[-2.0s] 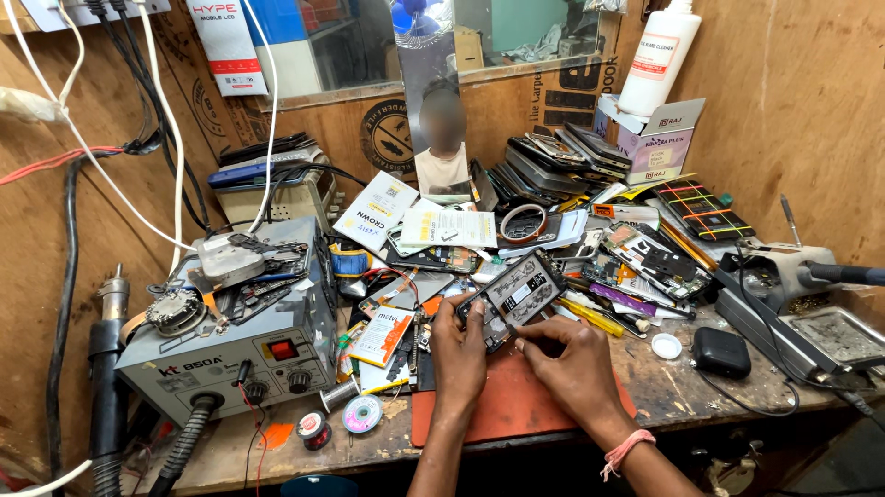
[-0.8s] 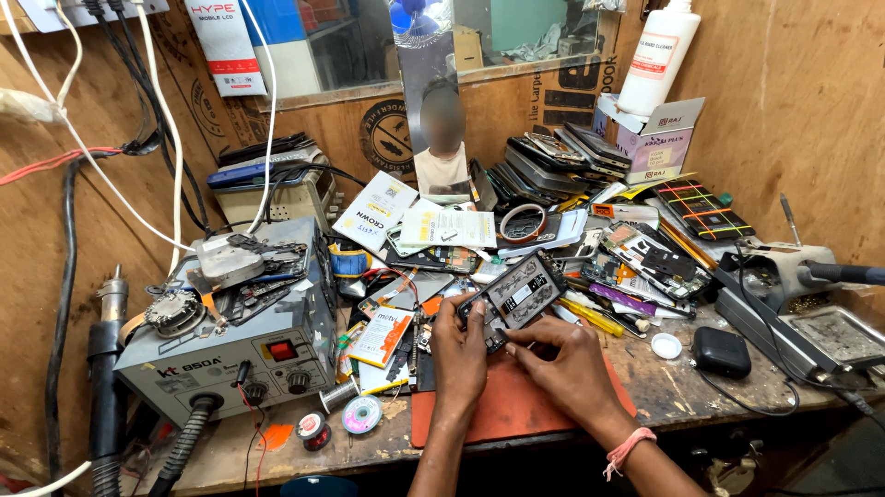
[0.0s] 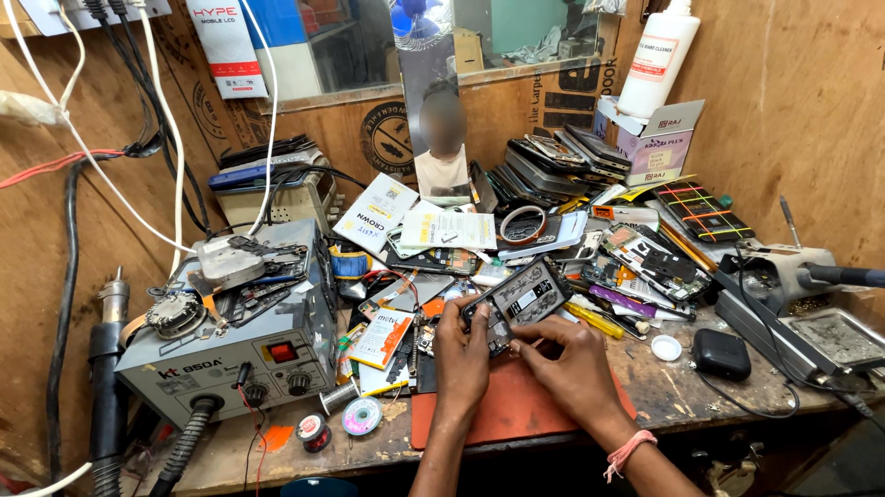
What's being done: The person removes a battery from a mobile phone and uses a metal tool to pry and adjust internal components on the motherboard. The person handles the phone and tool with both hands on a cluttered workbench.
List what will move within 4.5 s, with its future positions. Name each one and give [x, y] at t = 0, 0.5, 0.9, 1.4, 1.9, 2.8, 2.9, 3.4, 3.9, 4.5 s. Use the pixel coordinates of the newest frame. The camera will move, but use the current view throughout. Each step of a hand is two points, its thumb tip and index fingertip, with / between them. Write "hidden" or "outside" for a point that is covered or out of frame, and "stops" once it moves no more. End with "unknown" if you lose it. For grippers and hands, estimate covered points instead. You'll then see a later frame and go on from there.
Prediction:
opened black mobile phone: [513, 304] [514, 303] [515, 304] [514, 303] [515, 303] [513, 302] [512, 302] [511, 302] [516, 302] [472, 282]
thin metal pry tool: [520, 340] [521, 337] [521, 337] [518, 339] [519, 339] [511, 344] [516, 337] [517, 338] [555, 327] [540, 308]
left hand: [483, 306]/[484, 302] [483, 304]/[484, 302] [483, 305]/[484, 302] [486, 305]/[485, 303] [484, 301]/[487, 300] [481, 304]/[482, 301] [482, 303]/[484, 302] [482, 303]/[484, 301] [483, 302]/[486, 300] [445, 299]/[444, 295]
right hand: [515, 344]/[513, 327] [515, 343]/[515, 323] [517, 344]/[517, 324] [517, 346]/[512, 328] [516, 345]/[514, 328] [512, 351]/[506, 335] [516, 344]/[512, 326] [516, 344]/[513, 327] [539, 323]/[539, 318] [561, 323]/[551, 311]

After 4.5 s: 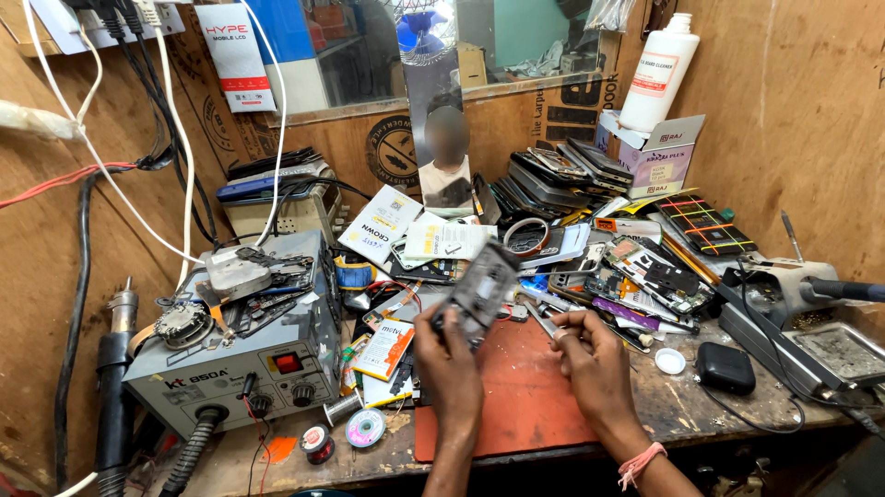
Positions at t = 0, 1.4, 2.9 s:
opened black mobile phone: [476, 297] [508, 310] [516, 312]
thin metal pry tool: [543, 323] [516, 348] [514, 346]
left hand: [449, 314]/[447, 310] [474, 314]/[479, 314] [479, 316]/[483, 312]
right hand: [565, 338]/[555, 325] [525, 353]/[526, 353] [524, 351]/[526, 350]

